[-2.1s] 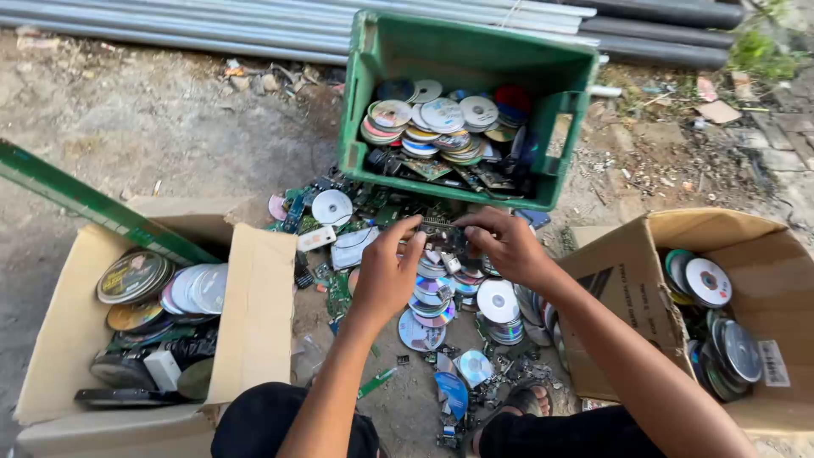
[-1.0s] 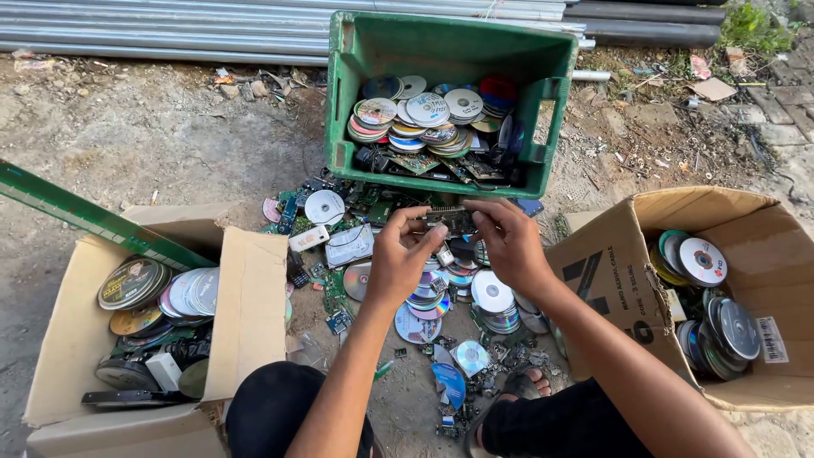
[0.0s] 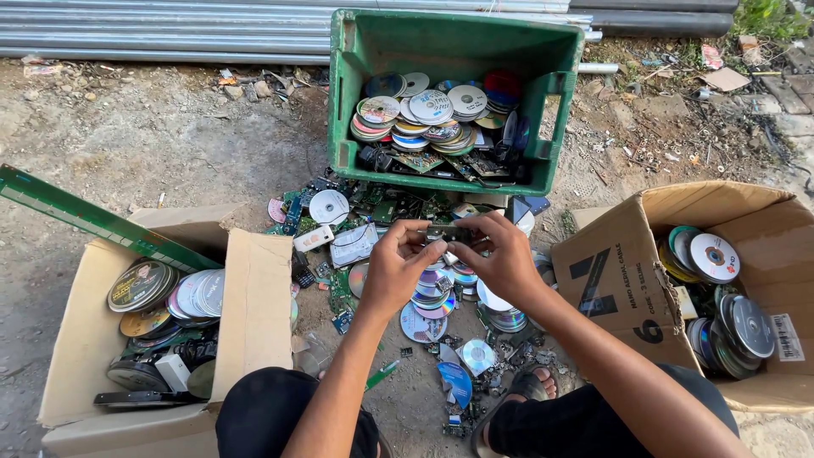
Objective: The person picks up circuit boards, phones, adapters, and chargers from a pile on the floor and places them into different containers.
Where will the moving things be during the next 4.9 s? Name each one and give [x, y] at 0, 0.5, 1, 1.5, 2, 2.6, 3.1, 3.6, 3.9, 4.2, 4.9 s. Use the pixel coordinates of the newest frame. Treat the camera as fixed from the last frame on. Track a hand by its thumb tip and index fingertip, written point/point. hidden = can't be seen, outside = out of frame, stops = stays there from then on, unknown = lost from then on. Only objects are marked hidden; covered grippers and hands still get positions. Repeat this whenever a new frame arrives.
small dark circuit board: [445, 233] [446, 237] [444, 237] [446, 239] [446, 237] [432, 243] [449, 238] [328, 243] [161, 316] [138, 322] [150, 314]
left hand: [442, 243]/[430, 224] [445, 249]/[432, 228] [447, 249]/[436, 230] [443, 249]/[432, 228] [439, 247]/[427, 226] [420, 234]/[423, 220] [432, 242]/[435, 252] [326, 243]/[313, 252] [147, 320]/[149, 324] [137, 337]/[151, 345] [235, 378]/[222, 378]
right hand: [452, 242]/[458, 217] [454, 251]/[458, 233] [454, 250]/[455, 227] [455, 254]/[457, 223] [463, 252]/[459, 222] [447, 277]/[434, 258] [477, 236]/[471, 251] [461, 247]/[451, 240] [438, 269]/[436, 266] [428, 291]/[430, 288] [349, 332]/[360, 325]

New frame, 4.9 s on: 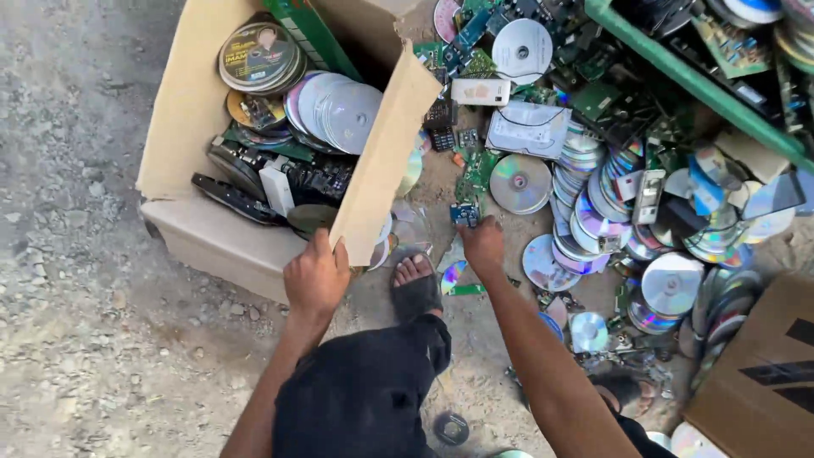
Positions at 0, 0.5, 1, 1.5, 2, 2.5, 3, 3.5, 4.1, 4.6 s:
small blue circuit board with metal ports: [466, 215] [462, 215] [569, 235] outside outside outside outside outside outside outside
left hand: [341, 245]/[326, 235] [346, 241]/[327, 238] [376, 221]/[337, 191] outside outside outside outside outside outside outside
right hand: [462, 229]/[477, 229] [456, 225]/[489, 218] [582, 236]/[595, 203] outside outside outside outside outside outside outside

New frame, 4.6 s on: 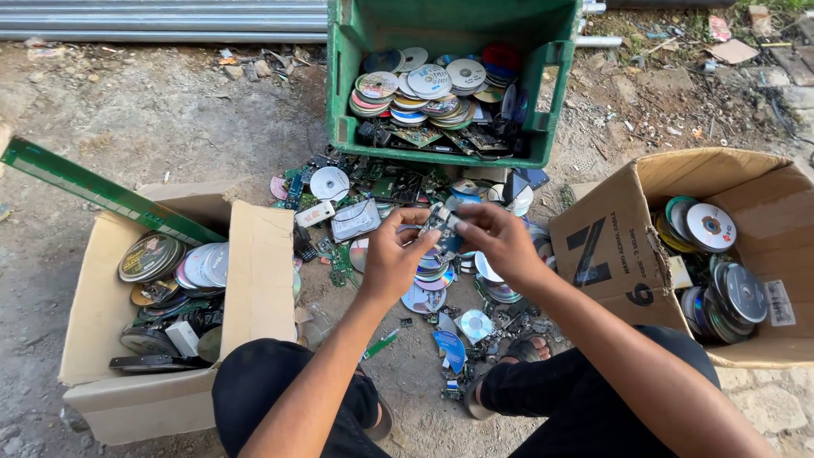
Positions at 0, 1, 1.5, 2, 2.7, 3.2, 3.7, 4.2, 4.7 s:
small blue circuit board with metal ports: [444, 225] [471, 159] hidden hidden hidden hidden hidden hidden hidden
rectangular green circuit board: [340, 263] [340, 263] [340, 263] [352, 255] [421, 181] [456, 186] [464, 181] [467, 202] [466, 207]
left hand: [436, 233]/[425, 212] [433, 353]/[432, 325] unknown
right hand: [463, 225]/[461, 204] [465, 169]/[469, 163] [346, 278]/[330, 261] [366, 270]/[366, 265] [458, 182]/[451, 168] [493, 199]/[489, 170] [499, 194]/[488, 174] [489, 189]/[485, 193] [484, 192]/[482, 192]

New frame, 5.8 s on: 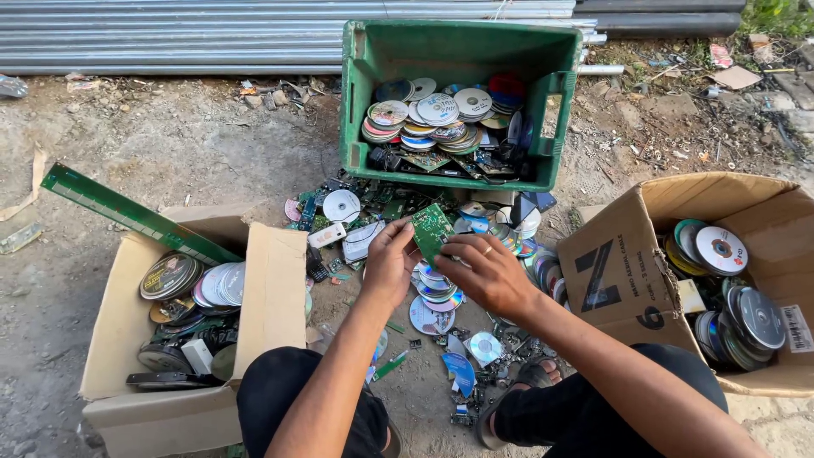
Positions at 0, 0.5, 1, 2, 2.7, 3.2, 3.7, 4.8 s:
rectangular green circuit board: [432, 232] [445, 233] [441, 236] [692, 274] hidden hidden hidden hidden
small green circuit board piece: [358, 311] [358, 311] [358, 311] [358, 311] [358, 311] [358, 311] [358, 311] [397, 229]
right hand: [444, 265]/[434, 261] [463, 245]/[460, 237] [474, 241]/[467, 233] [716, 280]/[722, 282] [673, 254]/[679, 235] [496, 252]/[488, 244] [373, 307]/[369, 304] [401, 234]/[406, 228]

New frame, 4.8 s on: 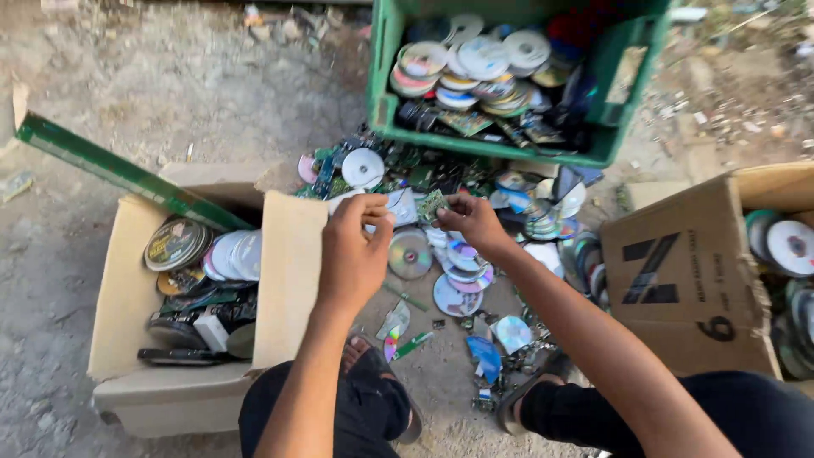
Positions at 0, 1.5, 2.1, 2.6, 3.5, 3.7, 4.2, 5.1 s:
small green circuit board piece: [431, 206] [526, 198] [522, 212] [533, 214] [252, 208] [179, 297] hidden hidden
open cardboard box with wide pale flap: [203, 296] [203, 296] [203, 296] [203, 296] [203, 296] [203, 296] [203, 296] [206, 278]
left hand: [386, 215]/[383, 199] [512, 218]/[500, 177] [493, 198]/[508, 184] [503, 216]/[515, 206] [268, 220]/[263, 227] [183, 287]/[188, 291] [243, 293]/[231, 289] [269, 316]/[249, 310]
right hand: [436, 214]/[442, 206] [550, 218]/[551, 199] [540, 234]/[531, 226] [554, 220]/[555, 207] [550, 207]/[547, 192] [546, 214]/[544, 200] [500, 245]/[499, 234] [347, 252]/[349, 243]

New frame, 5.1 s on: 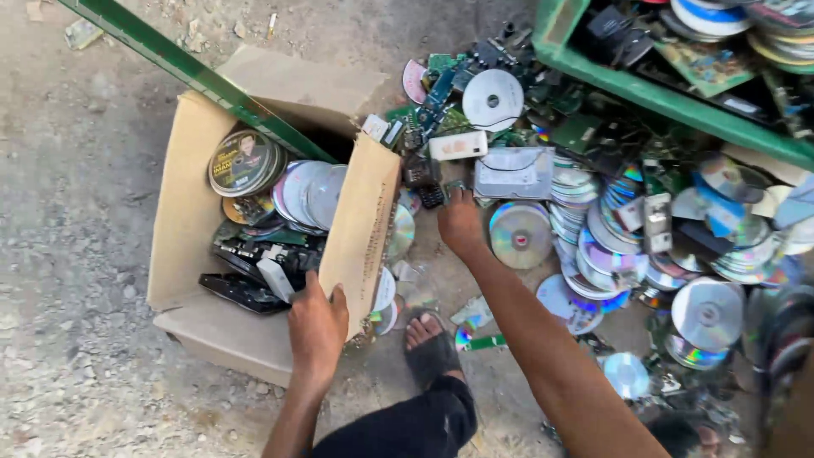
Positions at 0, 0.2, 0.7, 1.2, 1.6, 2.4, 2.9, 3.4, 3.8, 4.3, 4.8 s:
black power adapter with cable: [418, 170] [418, 169] [505, 228] [728, 278] outside outside outside outside outside [813, 376] outside
white mobile phone: [458, 145] [458, 145] [464, 173] [559, 284] [559, 284] [559, 284] [559, 284] [559, 284] [559, 284] [559, 284] hidden
open cardboard box with wide pale flap: [271, 223] [275, 216] [267, 232] [268, 270] stops
left hand: [337, 291]/[315, 274] [338, 289]/[318, 275] [342, 288]/[324, 269] [390, 283]/[354, 241] outside outside outside outside outside outside/[805, 447] outside
right hand: [440, 208]/[445, 196] [432, 184]/[422, 154] [499, 248]/[517, 231] [756, 300]/[750, 277] outside outside outside outside outside outside outside

